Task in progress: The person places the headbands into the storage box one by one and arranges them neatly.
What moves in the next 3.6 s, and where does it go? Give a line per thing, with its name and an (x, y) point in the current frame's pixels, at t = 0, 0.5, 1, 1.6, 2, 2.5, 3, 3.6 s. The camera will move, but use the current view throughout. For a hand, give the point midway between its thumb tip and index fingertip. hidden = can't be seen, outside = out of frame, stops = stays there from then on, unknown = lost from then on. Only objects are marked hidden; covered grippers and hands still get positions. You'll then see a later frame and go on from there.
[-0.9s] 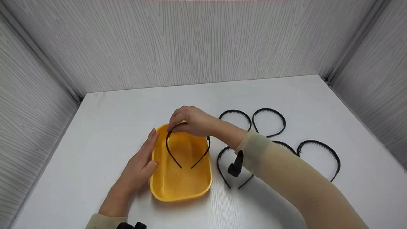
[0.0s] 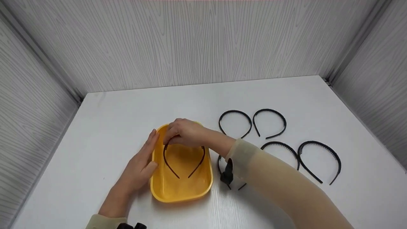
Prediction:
right hand: (164, 140) (163, 144) (164, 147) (163, 148) (163, 149) (163, 148) (163, 148) (165, 132)

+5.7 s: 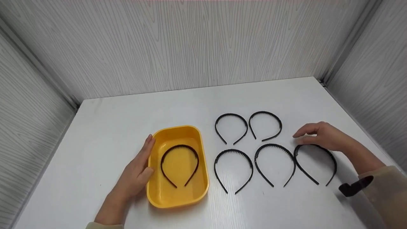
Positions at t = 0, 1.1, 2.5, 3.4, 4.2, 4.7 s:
black toothed headband: (315, 163) (316, 163) (316, 163) (315, 161) (315, 159) (307, 150)
right hand: (293, 136) (294, 144) (294, 145) (295, 143) (296, 140) (286, 131)

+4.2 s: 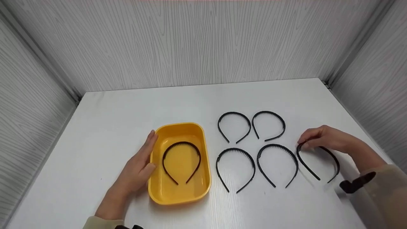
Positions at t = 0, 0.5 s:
black toothed headband: (318, 161) (310, 152)
right hand: (299, 141) (290, 132)

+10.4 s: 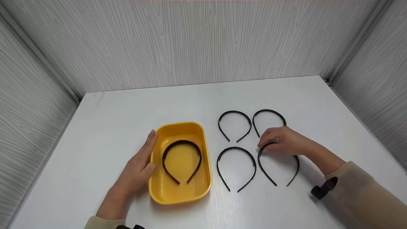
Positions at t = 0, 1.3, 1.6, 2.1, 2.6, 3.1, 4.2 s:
black toothed headband: (279, 163) (279, 163) (280, 164) (281, 165) (282, 164) (282, 162) (260, 143)
right hand: (259, 146) (258, 149) (259, 149) (260, 150) (262, 150) (262, 145) (240, 124)

